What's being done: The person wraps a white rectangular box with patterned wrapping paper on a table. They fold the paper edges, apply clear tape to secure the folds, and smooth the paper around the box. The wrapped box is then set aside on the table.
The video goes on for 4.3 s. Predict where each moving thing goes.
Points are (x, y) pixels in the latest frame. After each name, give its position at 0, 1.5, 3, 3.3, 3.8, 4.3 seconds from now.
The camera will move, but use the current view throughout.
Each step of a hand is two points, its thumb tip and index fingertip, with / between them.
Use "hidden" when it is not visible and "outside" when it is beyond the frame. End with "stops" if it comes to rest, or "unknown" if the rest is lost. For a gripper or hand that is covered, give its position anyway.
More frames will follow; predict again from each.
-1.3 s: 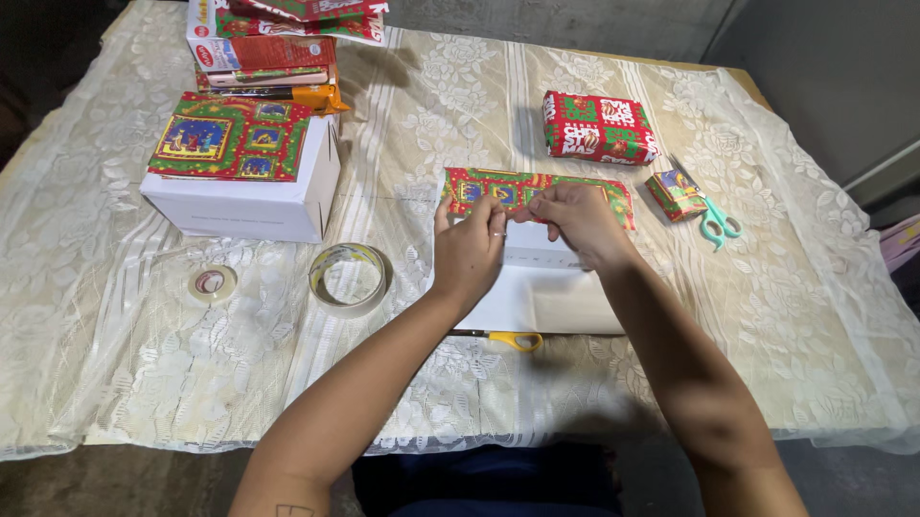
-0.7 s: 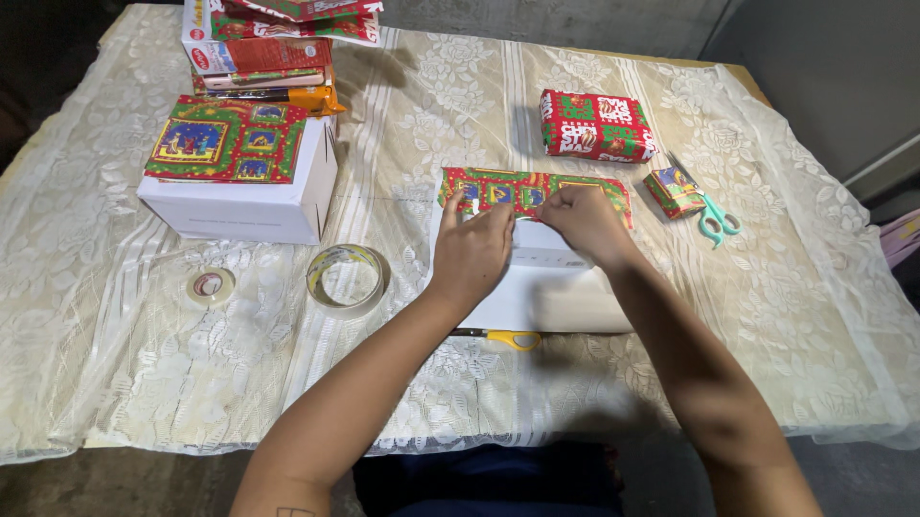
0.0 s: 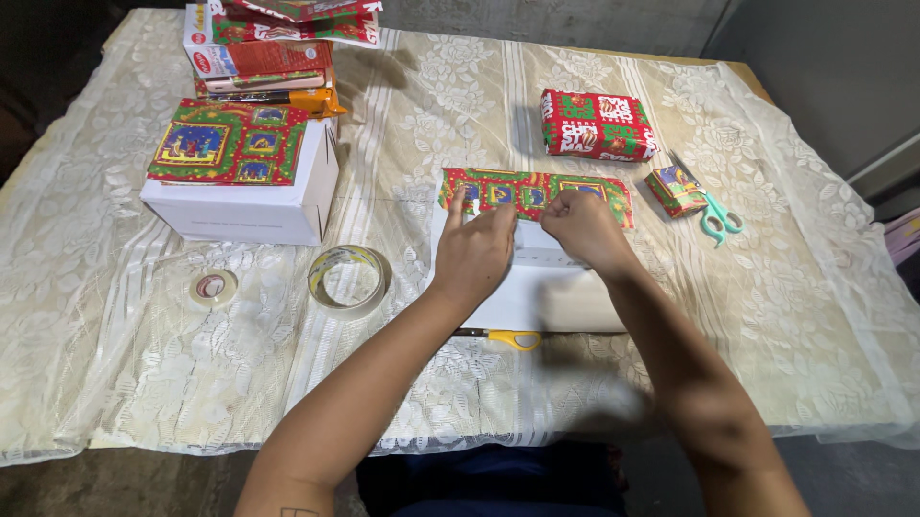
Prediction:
white box in red and green nativity wrapping paper: (533, 237) (535, 237) (532, 219) stops
right hand: (544, 218)/(553, 220) (556, 224)/(572, 206) (555, 218)/(557, 218) (551, 210)/(555, 211) (565, 232)/(566, 219) (559, 220)/(564, 216)

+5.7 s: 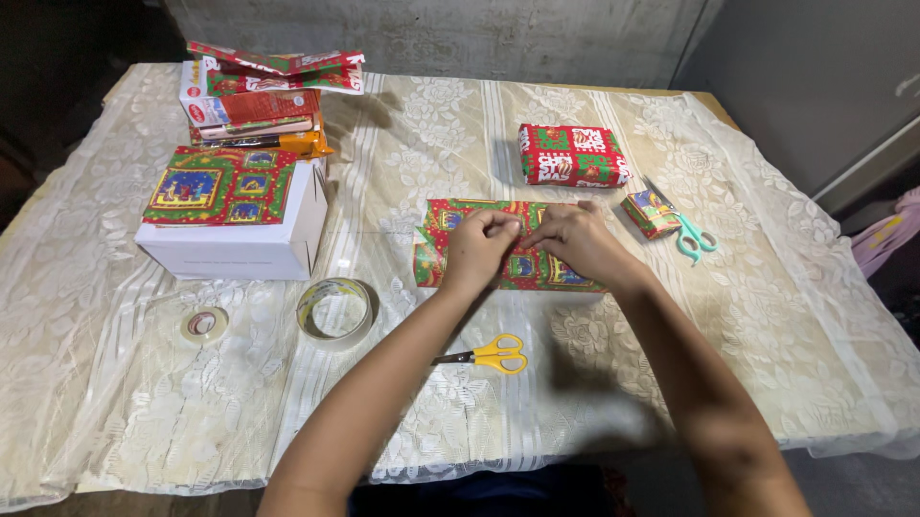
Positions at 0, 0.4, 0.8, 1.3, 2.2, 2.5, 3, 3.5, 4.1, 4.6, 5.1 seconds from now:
left hand: (515, 225)/(512, 222) (515, 220)/(511, 222) (512, 214)/(507, 232) (484, 192)/(512, 224) (480, 193)/(499, 187) (472, 195)/(492, 192) (471, 197)/(490, 196) stops
right hand: (538, 250)/(529, 250) (539, 221)/(537, 215) (518, 228)/(520, 210) (510, 226)/(515, 216) (540, 223)/(543, 221) (523, 237)/(524, 236) (522, 237)/(522, 234) (518, 233)/(518, 234) stops

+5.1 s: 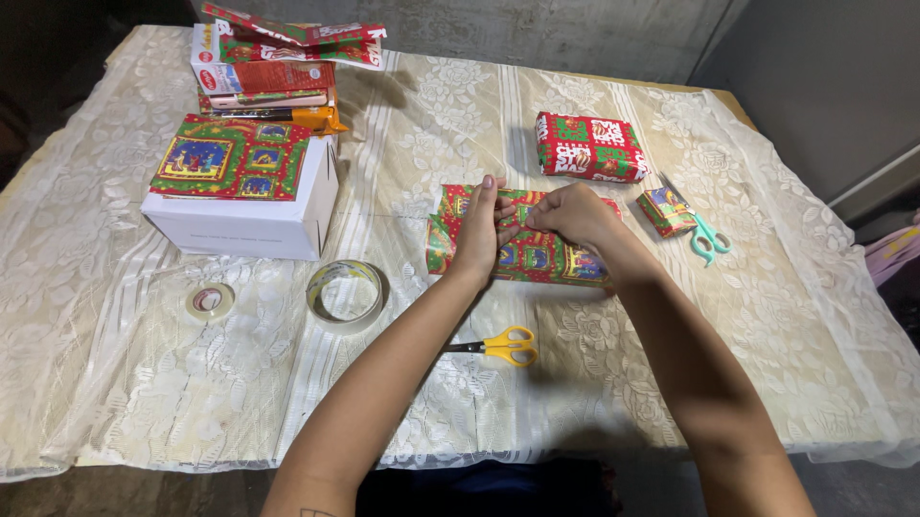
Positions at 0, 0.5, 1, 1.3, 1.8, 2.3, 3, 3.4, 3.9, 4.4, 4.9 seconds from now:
white box in red and green nativity wrapping paper: (528, 234) (528, 234) (528, 233) (528, 232) (531, 233) (529, 233) (534, 232) (536, 232) (538, 232) (555, 230) (585, 204)
left hand: (486, 181)/(505, 182) (486, 181)/(505, 183) (486, 179)/(506, 181) (486, 180)/(506, 182) (487, 180)/(505, 182) (489, 179)/(507, 181) (579, 267)/(570, 200) (543, 282)/(562, 226) (548, 281)/(565, 232) (566, 268)/(586, 242) (533, 247)/(507, 201)
right hand: (530, 223)/(534, 223) (532, 223)/(536, 223) (532, 224)/(537, 223) (531, 226)/(536, 225) (525, 232)/(553, 212) (554, 231)/(587, 204) (564, 227)/(595, 200) (621, 207)/(611, 184) (611, 212)/(612, 199) (658, 182)/(659, 180) (638, 230)/(678, 165)

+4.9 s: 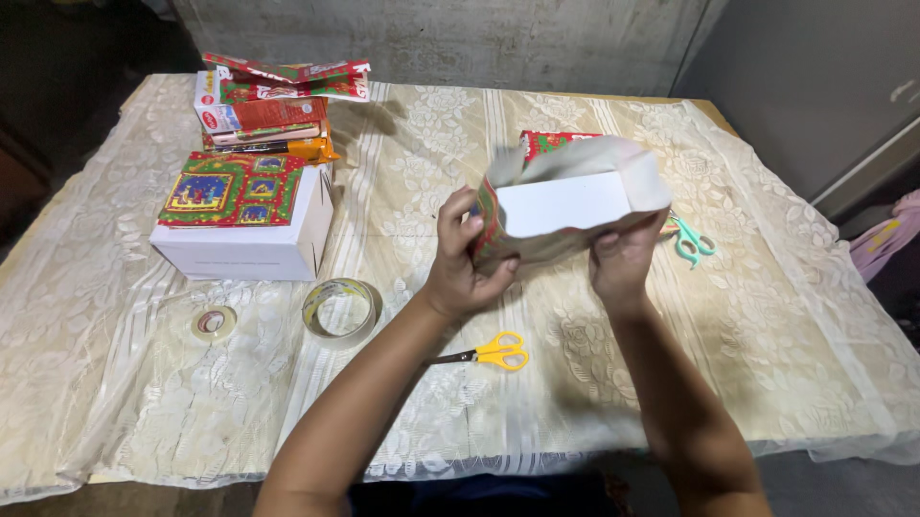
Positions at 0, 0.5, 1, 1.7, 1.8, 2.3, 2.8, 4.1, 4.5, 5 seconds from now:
white box in red and green nativity wrapping paper: (558, 218) (555, 229) (556, 257) (552, 262) (544, 267) (550, 261) (526, 270) (533, 277) (538, 276) (516, 246)
left hand: (512, 261)/(479, 218) (502, 269)/(492, 221) (496, 302)/(507, 253) (494, 308)/(516, 266) (497, 314)/(516, 275) (507, 305)/(522, 242) (508, 303)/(505, 200) (576, 247)/(568, 234) (569, 230)/(561, 230) (586, 297)/(578, 289)
right hand: (610, 240)/(644, 178) (614, 253)/(628, 208) (617, 296)/(618, 254) (601, 294)/(588, 264) (589, 300)/(582, 270) (577, 299)/(620, 247) (552, 288)/(574, 255) (548, 301)/(571, 264) (551, 297)/(578, 267) (556, 282)/(565, 255)

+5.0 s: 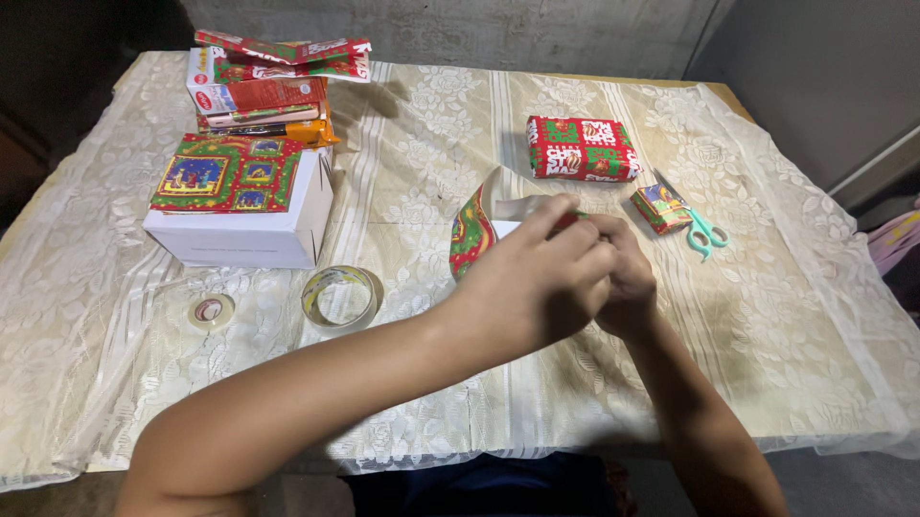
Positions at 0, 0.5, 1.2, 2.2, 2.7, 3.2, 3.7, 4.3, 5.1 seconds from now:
white box in red and green nativity wrapping paper: (520, 237) (542, 243) (540, 244) (540, 251) (539, 250) (541, 264) (545, 265) (546, 273) (542, 277)
left hand: (594, 292)/(584, 283) (566, 335)/(563, 254) (471, 283)/(484, 249) (496, 271)/(493, 258) (504, 254)/(495, 253) (484, 250)/(513, 251) (500, 257)/(516, 240) (499, 266)/(522, 269) (503, 272)/(523, 250)
right hand: (561, 275)/(570, 246) (561, 283)/(580, 248) (567, 276)/(592, 246) (596, 270)/(595, 262) (601, 248)/(598, 252) (633, 262)/(593, 252) (596, 244)/(592, 228) (598, 259)/(596, 267) (595, 260)/(591, 256)

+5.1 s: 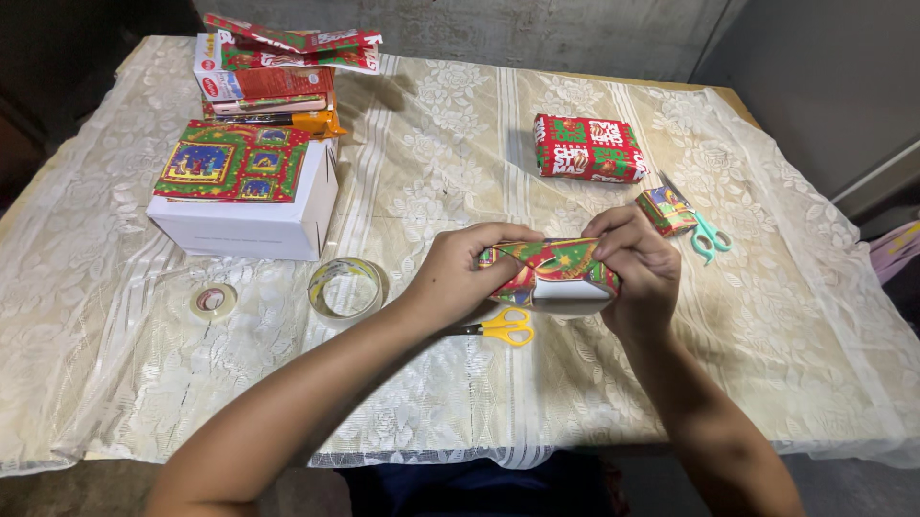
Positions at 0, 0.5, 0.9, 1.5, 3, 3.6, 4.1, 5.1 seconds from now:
white box in red and green nativity wrapping paper: (551, 273) (542, 281) (547, 282) (550, 266) (506, 224) (518, 237) (502, 238) (506, 237)
left hand: (511, 267)/(532, 246) (512, 283)/(546, 252) (520, 269)/(559, 251) (549, 166)/(544, 123) (523, 326)/(449, 250) (472, 270)/(420, 192) (468, 284)/(491, 251) (491, 319)/(519, 305)
right hand: (604, 257)/(600, 253) (598, 272)/(572, 264) (609, 266)/(587, 257) (641, 197)/(625, 189) (556, 270)/(544, 234) (546, 283)/(583, 208) (554, 276)/(545, 260) (553, 313)/(531, 299)

